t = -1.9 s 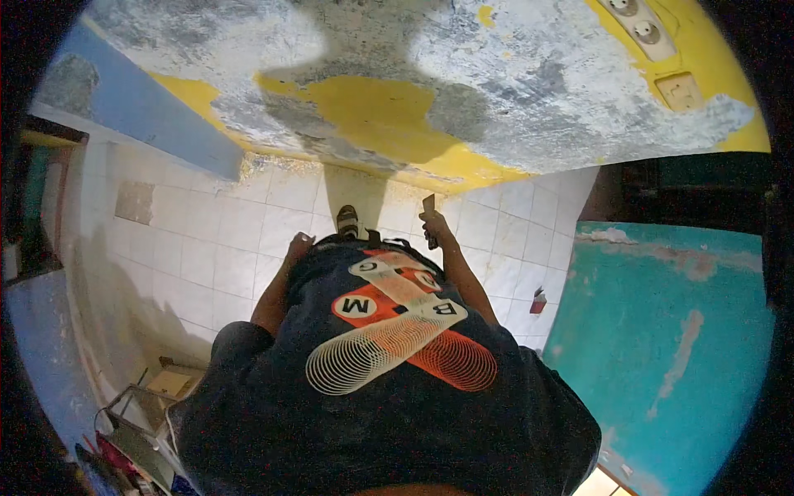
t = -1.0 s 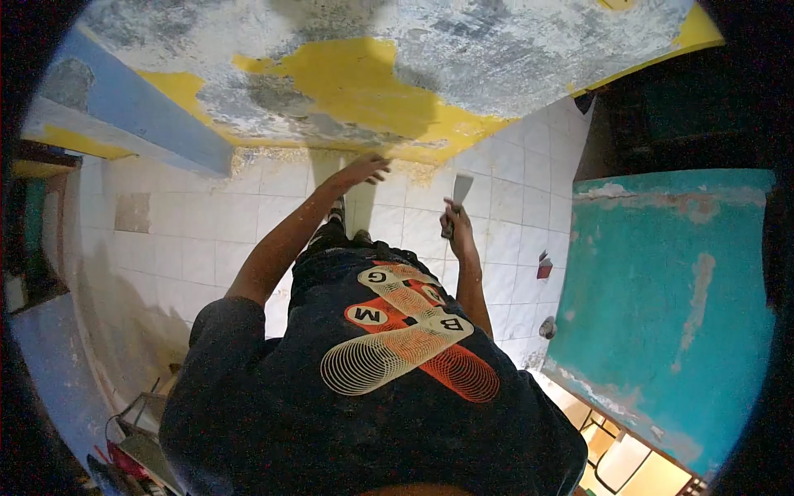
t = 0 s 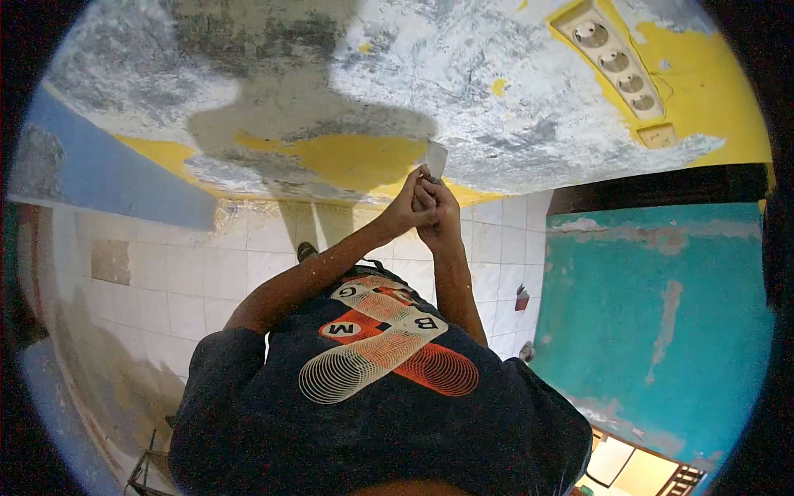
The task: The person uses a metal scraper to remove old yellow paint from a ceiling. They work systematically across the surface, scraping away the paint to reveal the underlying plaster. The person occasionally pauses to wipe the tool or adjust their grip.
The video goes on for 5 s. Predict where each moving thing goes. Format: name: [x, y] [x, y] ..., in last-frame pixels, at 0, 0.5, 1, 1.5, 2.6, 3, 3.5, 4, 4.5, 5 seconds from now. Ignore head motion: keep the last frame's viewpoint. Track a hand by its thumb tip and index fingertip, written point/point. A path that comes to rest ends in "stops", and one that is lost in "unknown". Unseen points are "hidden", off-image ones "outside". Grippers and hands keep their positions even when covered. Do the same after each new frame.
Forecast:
metal scraper with dark handle: [432, 174] [446, 170] [448, 168] [437, 178] [438, 175] [445, 175] [439, 173] stops
left hand: [441, 213]/[427, 169] [466, 214]/[443, 158] [471, 195]/[448, 158] [436, 175]/[430, 169] [456, 206]/[427, 163] [470, 223]/[434, 162] [463, 219]/[433, 164] [467, 214]/[435, 162] [468, 208]/[436, 165] [458, 207]/[433, 168]
right hand: [429, 177]/[423, 171] [436, 166]/[434, 164] [436, 176]/[434, 170] [437, 172]/[431, 170] [432, 164]/[431, 164] [439, 160]/[439, 163] [440, 161]/[432, 161] [438, 165]/[435, 164] [439, 164]/[434, 163] [433, 167]/[428, 167]

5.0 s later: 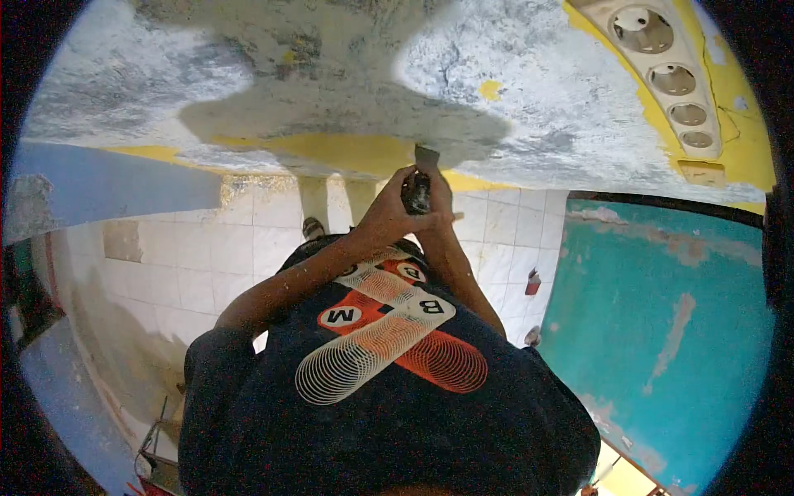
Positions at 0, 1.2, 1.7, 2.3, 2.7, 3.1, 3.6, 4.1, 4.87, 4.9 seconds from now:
metal scraper with dark handle: [421, 177] [426, 176] [426, 175] [425, 169] [424, 174] [427, 177] [429, 193] [443, 211] [433, 232] [435, 232]
left hand: [440, 221]/[416, 169] [448, 227]/[426, 172] [456, 224]/[428, 173] [449, 205]/[431, 167] [453, 217]/[424, 166] [410, 179]/[431, 175] [417, 184]/[423, 188] [457, 197]/[456, 199] [436, 213]/[438, 215] [436, 213]/[438, 215]
right hand: [418, 166]/[413, 166] [428, 165]/[424, 166] [426, 165]/[420, 167] [423, 154]/[420, 157] [423, 161]/[417, 162] [434, 169]/[417, 160] [421, 197]/[416, 185] [606, 247]/[561, 260] [594, 277]/[577, 348] [595, 277]/[578, 348]

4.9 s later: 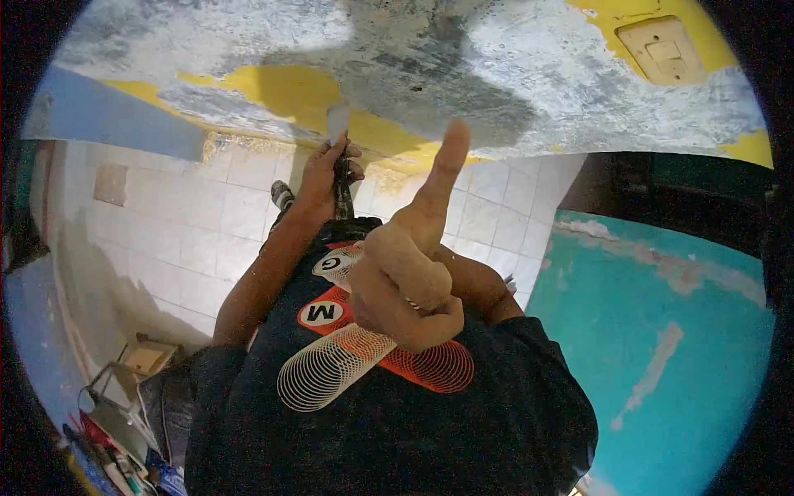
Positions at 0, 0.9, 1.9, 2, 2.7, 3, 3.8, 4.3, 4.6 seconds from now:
metal scraper with dark handle: [340, 159] [374, 148] [415, 156] [396, 158] [406, 147] [415, 148] [387, 148] [363, 164] [364, 167]
left hand: [341, 137]/[348, 143] [381, 131]/[385, 138] [449, 172]/[465, 172] [435, 172]/[453, 172] [446, 149]/[467, 159] [470, 178]/[464, 164] [415, 169]/[445, 165] [381, 181]/[432, 172] [381, 185]/[426, 178]
right hand: [475, 157]/[450, 285] [501, 192]/[483, 328] [429, 143]/[425, 290] [413, 144]/[416, 297] [438, 186]/[444, 339] [441, 173]/[451, 324] [428, 185]/[441, 334] [414, 214]/[431, 353] [414, 219]/[430, 356]

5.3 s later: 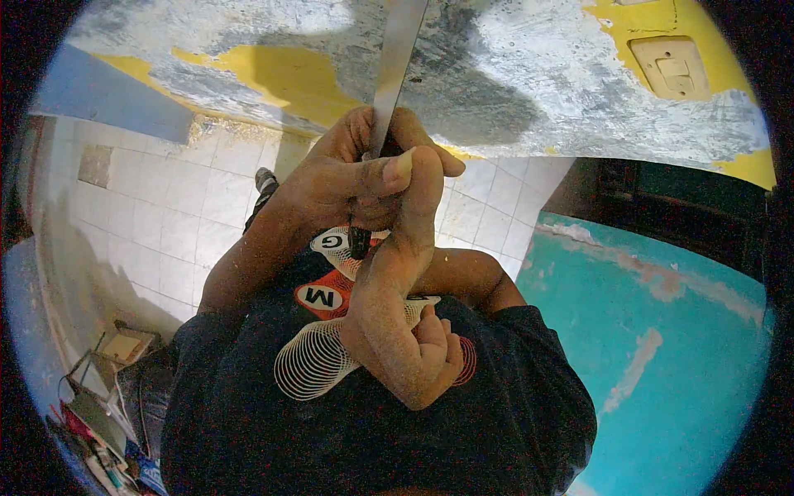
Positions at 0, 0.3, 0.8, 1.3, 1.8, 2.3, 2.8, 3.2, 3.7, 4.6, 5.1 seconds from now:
metal scraper with dark handle: [377, 143] [374, 131] [390, 127] [383, 124] [380, 123] [384, 106] [387, 91] [397, 79] [391, 83] [372, 113] [368, 127]
left hand: [402, 155]/[440, 161] [395, 145]/[436, 151] [386, 151]/[436, 156] [363, 152]/[433, 164] [357, 158]/[412, 180] [356, 154]/[405, 171] [353, 132]/[410, 150] [370, 124]/[417, 140] [369, 60]/[415, 133] [329, 127]/[399, 172] [347, 133]/[393, 180]
right hand: [422, 199]/[431, 343] [421, 191]/[434, 336] [411, 184]/[426, 327] [402, 177]/[424, 330] [401, 180]/[421, 329] [394, 167]/[414, 322] [403, 163]/[421, 316] [407, 151]/[425, 307] [405, 133]/[424, 295] [382, 159]/[412, 316] [377, 165]/[406, 323]

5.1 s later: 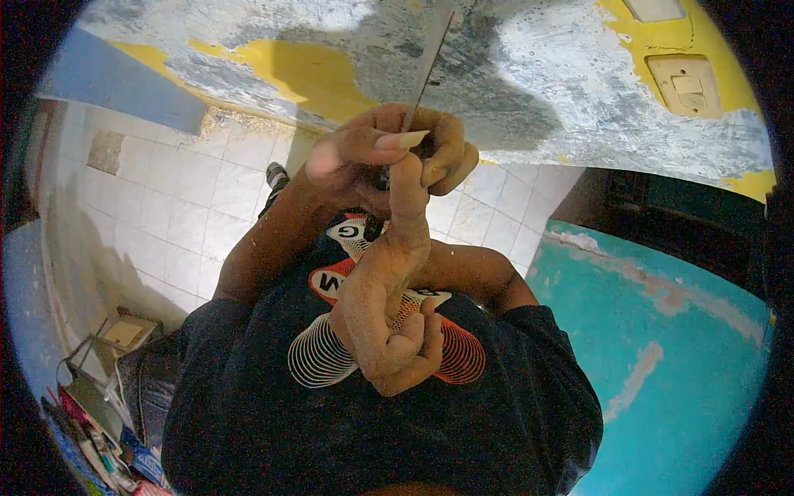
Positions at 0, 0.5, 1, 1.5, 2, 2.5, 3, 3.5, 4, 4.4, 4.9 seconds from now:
metal scraper with dark handle: [404, 128] [408, 118] [369, 124] [379, 129] [383, 121] [385, 119] [358, 106] [349, 118] [338, 111] [334, 125] [334, 118]
left hand: [387, 132]/[422, 182] [387, 148]/[434, 163] [407, 162]/[429, 124] [415, 135]/[439, 120] [410, 136]/[436, 125] [351, 56]/[438, 80] [319, 57]/[387, 62] [333, 71]/[365, 82] [352, 110]/[354, 105] [325, 109]/[337, 122] [343, 105]/[345, 111]
right hand: [409, 165]/[425, 321] [433, 202]/[425, 337] [452, 200]/[427, 309] [469, 163]/[417, 232] [474, 205]/[434, 259] [463, 322]/[420, 301] [441, 109]/[433, 132] [399, 111]/[398, 109] [339, 103]/[352, 95] [327, 125]/[322, 127] [321, 121]/[311, 121]

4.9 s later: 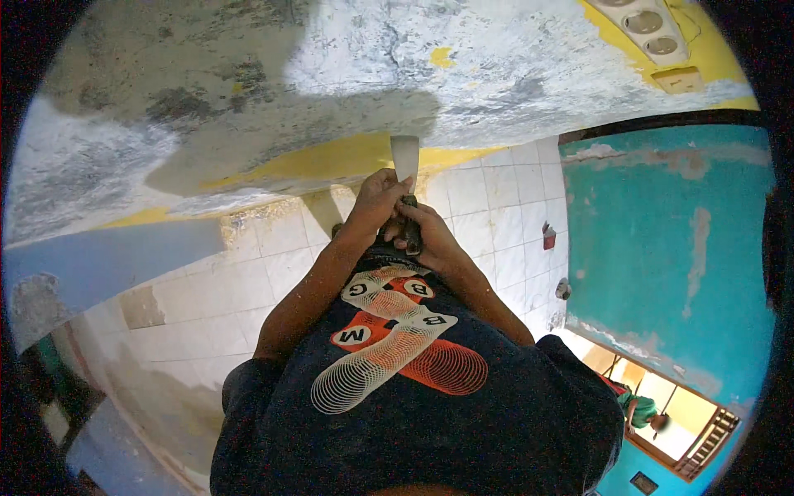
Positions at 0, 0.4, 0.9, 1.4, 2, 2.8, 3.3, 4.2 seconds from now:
metal scraper with dark handle: [408, 195] [408, 183] [411, 173] stops
left hand: [410, 180]/[408, 182] [410, 163]/[415, 166] [409, 153]/[414, 157] [404, 141]/[412, 150] [411, 153]/[418, 159] [412, 141]/[419, 154] [408, 143]/[411, 155] [403, 144]/[407, 156]
right hand: [403, 205]/[390, 208] [409, 190]/[394, 200] [408, 174]/[401, 191] [406, 152]/[403, 165] [407, 170]/[400, 176] [412, 153]/[412, 166] [410, 150]/[409, 166] [401, 180]/[391, 166]

